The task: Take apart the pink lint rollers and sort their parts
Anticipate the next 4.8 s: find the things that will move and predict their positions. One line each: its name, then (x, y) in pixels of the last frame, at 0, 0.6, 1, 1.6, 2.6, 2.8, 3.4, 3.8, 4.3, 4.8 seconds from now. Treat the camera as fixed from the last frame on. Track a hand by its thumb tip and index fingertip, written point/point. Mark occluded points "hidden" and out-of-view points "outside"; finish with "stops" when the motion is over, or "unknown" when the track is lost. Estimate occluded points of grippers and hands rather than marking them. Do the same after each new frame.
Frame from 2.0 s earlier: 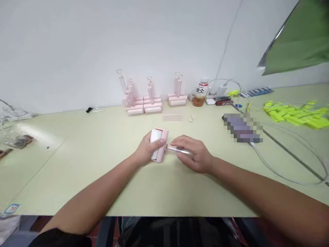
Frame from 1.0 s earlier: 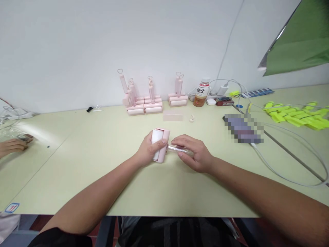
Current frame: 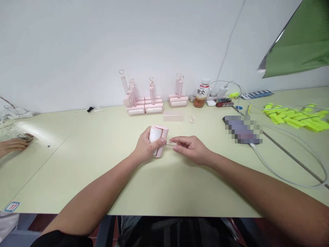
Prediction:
pink lint roller: (162, 141) (156, 137) (153, 135) (155, 136) (161, 142) (162, 142) (161, 142) (158, 139) (194, 104) (167, 121)
pink heart-shaped handle cap: (192, 119) hidden hidden (185, 136) (198, 144) (198, 143) (197, 145) (186, 142) (202, 116) (193, 125)
translucent roller cover: (173, 118) (173, 118) (173, 118) (173, 118) (173, 118) (173, 118) (173, 118) (173, 118) (173, 118) (150, 149)
left hand: (166, 138)/(160, 134) (158, 129)/(153, 129) (154, 127)/(151, 129) (157, 129)/(153, 130) (164, 135)/(159, 135) (163, 135)/(160, 134) (163, 134)/(159, 134) (156, 129)/(152, 128) (157, 131)/(156, 130) (156, 132)/(146, 126)
right hand: (173, 147)/(168, 144) (186, 128)/(188, 117) (193, 119)/(191, 120) (184, 135)/(187, 135) (194, 126)/(190, 138) (194, 126)/(192, 137) (194, 132)/(186, 137) (181, 143)/(175, 142) (198, 116)/(199, 110) (192, 124)/(187, 121)

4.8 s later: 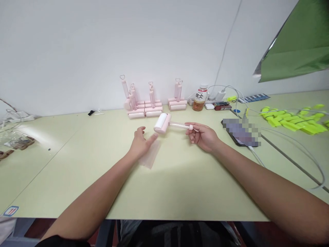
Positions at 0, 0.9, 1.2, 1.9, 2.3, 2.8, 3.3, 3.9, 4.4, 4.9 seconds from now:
pink lint roller: (167, 124) (164, 134) (160, 136) (159, 137) (158, 138) (156, 140) (156, 141) (155, 137) (140, 100) (138, 96)
pink heart-shaped handle cap: (192, 128) (192, 133) (188, 136) (187, 137) (186, 138) (183, 140) (183, 141) (180, 130) (144, 73) (135, 76)
translucent roller cover: (150, 152) (141, 137) (144, 136) (146, 137) (147, 138) (148, 140) (148, 140) (148, 139) (141, 108) (140, 103)
left hand: (156, 135)/(146, 129) (140, 126)/(142, 128) (145, 126)/(145, 128) (147, 126)/(146, 129) (148, 127)/(147, 130) (149, 129)/(149, 131) (150, 129)/(149, 131) (147, 128)/(149, 132) (145, 126)/(149, 131) (152, 129)/(154, 134)
right hand: (192, 127)/(186, 124) (191, 131)/(185, 130) (187, 134)/(181, 134) (186, 135)/(180, 134) (185, 136)/(179, 136) (182, 138)/(176, 138) (181, 138)/(176, 139) (173, 132)/(172, 129) (145, 79)/(150, 81) (139, 84)/(140, 82)

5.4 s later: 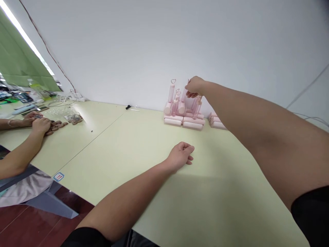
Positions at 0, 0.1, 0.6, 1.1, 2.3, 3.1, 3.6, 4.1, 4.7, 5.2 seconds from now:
pink roller frame: (218, 123) (218, 123) (218, 123) (225, 123) (206, 154) (201, 155) (206, 167) (213, 171) (211, 188) (206, 170)
clear pink handle with heart loop: (232, 109) (232, 109) (232, 109) (235, 111) (198, 175) (189, 172) (192, 175) hidden hidden (205, 164)
translucent roller cover: (218, 126) (218, 126) (218, 126) (224, 127) (213, 151) (228, 143) (241, 144) stops
white adhesive roll: hidden hidden hidden hidden (213, 152) (210, 151) (217, 166) (223, 178) (213, 187) (218, 172)
left hand: (193, 147)/(192, 150) (193, 148)/(192, 150) (194, 149)/(192, 150) (193, 149)/(191, 150) (209, 163)/(206, 165) (207, 160)/(200, 163) (207, 174)/(199, 174) (221, 186)/(225, 169) (214, 197)/(209, 189) (218, 183)/(210, 174)
right hand: (182, 88)/(184, 88) (182, 90)/(184, 90) (230, 85)/(238, 86) (234, 107)/(235, 103) (214, 165)/(212, 147) (241, 150)/(231, 139) (230, 149)/(222, 143) (212, 183)/(208, 168) (215, 192)/(210, 187) (213, 181)/(212, 167)

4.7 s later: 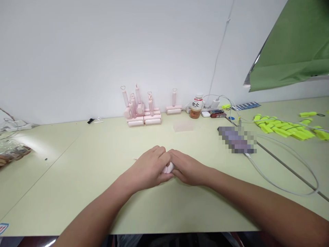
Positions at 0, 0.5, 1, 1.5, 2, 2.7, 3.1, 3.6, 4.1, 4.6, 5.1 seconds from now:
pink roller frame: (167, 168) (161, 164) (155, 160) stops
white adhesive roll: (170, 167) (173, 153) (173, 155) (173, 157) (173, 157) (178, 156) (175, 156) (166, 145) (166, 146) (166, 143) (165, 142)
round pink end cap: hidden (173, 149) (166, 156) (165, 158) (165, 159) (166, 151) hidden hidden hidden hidden hidden
left hand: (171, 174)/(165, 169) (171, 162)/(166, 157) (165, 159)/(169, 151) (166, 162)/(169, 157) (164, 161)/(169, 158) (167, 157)/(164, 145) (166, 153)/(166, 149) (159, 143)/(155, 143) (158, 144)/(155, 143) (158, 144)/(155, 143) (158, 142)/(154, 141)
right hand: (174, 170)/(168, 167) (170, 161)/(168, 151) (174, 161)/(166, 151) (174, 163)/(165, 153) (174, 163)/(166, 154) (181, 158)/(170, 151) (176, 152)/(170, 157) (178, 148)/(172, 151) (177, 151)/(171, 149) (180, 144)/(172, 142) (178, 146)/(175, 142)

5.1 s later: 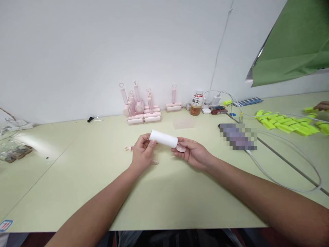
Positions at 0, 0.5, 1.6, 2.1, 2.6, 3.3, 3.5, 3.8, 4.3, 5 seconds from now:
white adhesive roll: (164, 139) (161, 137) (163, 140) (164, 141) (164, 141) (164, 141) (164, 141) (164, 141) (164, 142) (209, 106)
round pink end cap: hidden (192, 130) (187, 137) hidden hidden hidden hidden hidden hidden (191, 135)
round pink end cap: (180, 148) (193, 137) (185, 140) (184, 143) (184, 143) hidden hidden hidden hidden (184, 137)
left hand: (157, 140)/(154, 139) (154, 138)/(151, 138) (158, 140)/(154, 139) (160, 141)/(154, 140) (159, 141)/(154, 140) (159, 141)/(154, 141) (159, 141)/(154, 141) (159, 141)/(154, 140) (159, 141)/(154, 141) (150, 140)/(151, 137)
right hand: (178, 143)/(175, 140) (190, 132)/(195, 131) (184, 140)/(185, 140) (184, 143)/(187, 145) (188, 143)/(184, 144) (183, 146)/(182, 139) (180, 148)/(182, 138) (178, 148)/(181, 137) (178, 145)/(180, 134) (206, 105)/(211, 103)

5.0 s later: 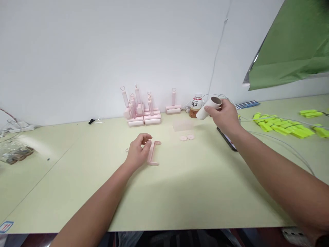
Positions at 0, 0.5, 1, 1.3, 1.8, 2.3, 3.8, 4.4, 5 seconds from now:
pink roller frame: (153, 152) (153, 153) (165, 152) (171, 160) (175, 169) (172, 158) (188, 138) stops
clear pink handle with heart loop: (128, 150) (146, 150) (154, 151) (159, 157) (157, 152) (154, 146) (183, 133) stops
white adhesive roll: (208, 108) (199, 120) stops
left hand: (150, 142)/(152, 139) (143, 153)/(150, 148) (161, 154)/(162, 150) (167, 161)/(168, 156) (173, 178)/(173, 170) (160, 153)/(156, 152) (178, 139)/(175, 139) (179, 140)/(177, 140) (177, 140)/(176, 137)
right hand: (205, 108)/(209, 106) (196, 119)/(200, 118) (178, 139)/(179, 141) (167, 155)/(168, 162) (173, 168)/(174, 175) (175, 159)/(182, 161) (175, 154)/(181, 139) (174, 153)/(181, 138) (178, 152)/(182, 136)

